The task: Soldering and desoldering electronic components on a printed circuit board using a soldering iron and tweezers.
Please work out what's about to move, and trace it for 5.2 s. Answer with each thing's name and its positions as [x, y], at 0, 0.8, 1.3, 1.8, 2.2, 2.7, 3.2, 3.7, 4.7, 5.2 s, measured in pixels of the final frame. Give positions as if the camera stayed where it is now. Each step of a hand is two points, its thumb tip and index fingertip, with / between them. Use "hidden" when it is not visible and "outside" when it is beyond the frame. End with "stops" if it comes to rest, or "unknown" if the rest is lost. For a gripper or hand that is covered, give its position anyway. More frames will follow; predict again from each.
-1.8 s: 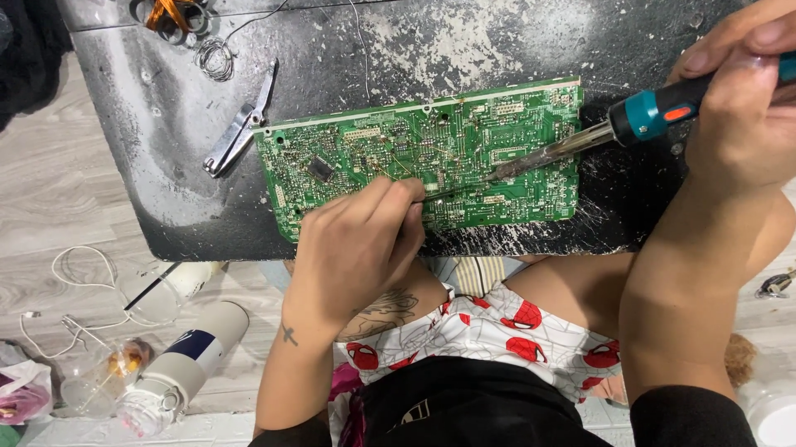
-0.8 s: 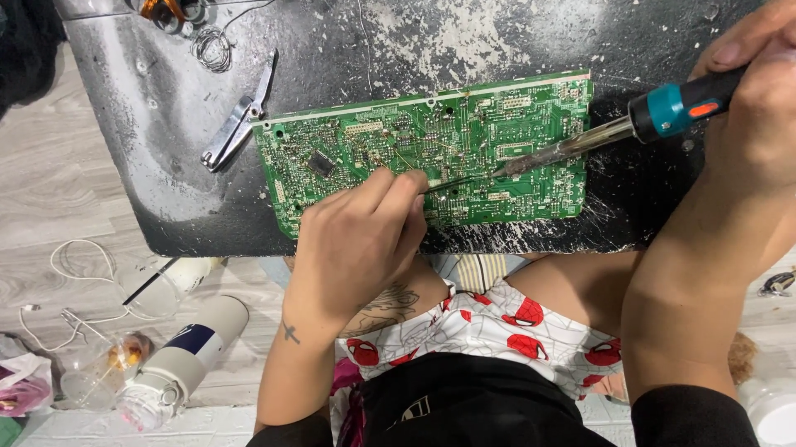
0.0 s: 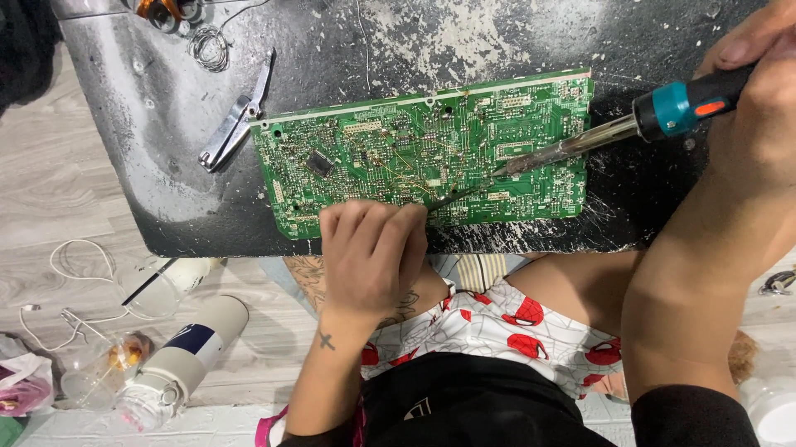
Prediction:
teal and black soldering iron: [645, 118] [638, 117] [636, 120] [631, 122] [635, 123] [627, 122] [627, 114] stops
right hand: [784, 38]/[731, 44] [769, 38]/[729, 47] [776, 35]/[739, 41] [776, 36]/[762, 25] [767, 43]/[767, 36] [763, 45]/[778, 31] [765, 25]/[776, 10] [764, 25]/[774, 5] [766, 22]/[769, 8] [765, 19]/[765, 10]

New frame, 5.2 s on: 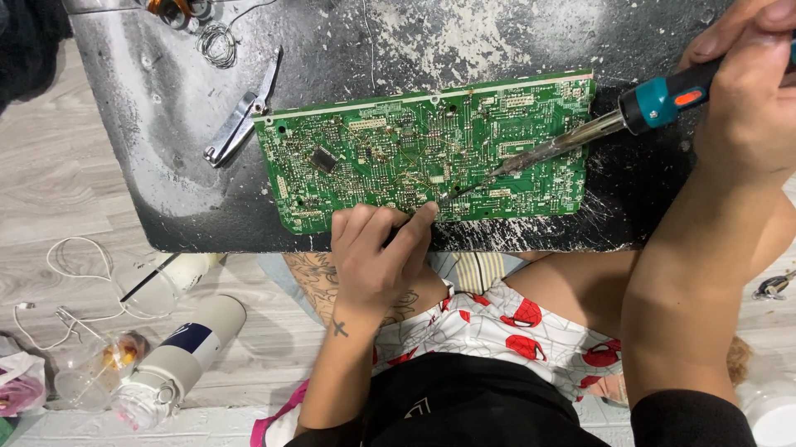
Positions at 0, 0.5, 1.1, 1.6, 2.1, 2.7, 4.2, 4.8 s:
right hand: [769, 23]/[770, 14] [766, 27]/[772, 15] [765, 29]/[735, 29] [763, 23]/[726, 38] [766, 33]/[719, 41] [758, 37]/[717, 40] [768, 11]/[736, 39] [782, 19]/[769, 11]

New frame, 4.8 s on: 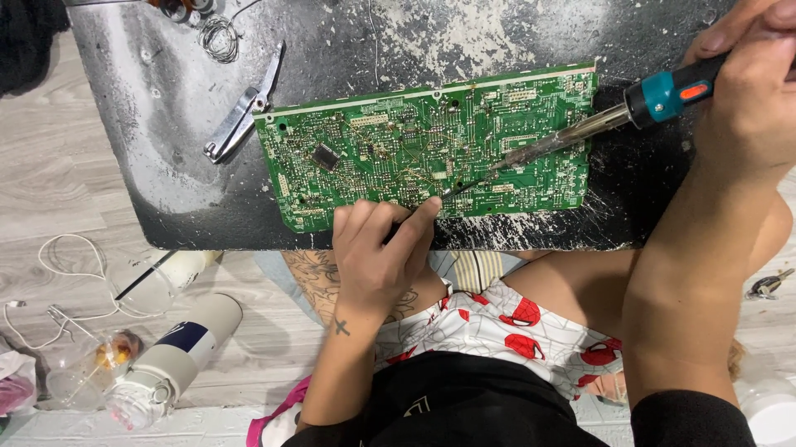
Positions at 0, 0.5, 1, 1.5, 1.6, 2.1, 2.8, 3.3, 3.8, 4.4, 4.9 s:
teal and black soldering iron: [637, 107] [642, 104] [643, 104] [642, 101] [641, 100] [639, 100] [639, 103] [639, 105] [638, 105] [657, 102] [650, 103]
right hand: [776, 21]/[763, 13] [785, 13]/[730, 39] [780, 16]/[731, 41] [782, 12]/[730, 34] [777, 19]/[732, 34] [780, 16]/[771, 3] [785, 17]/[741, 31] [775, 26]/[727, 43] [777, 33]/[733, 40] [772, 10]/[739, 32] [757, 10]/[744, 49]

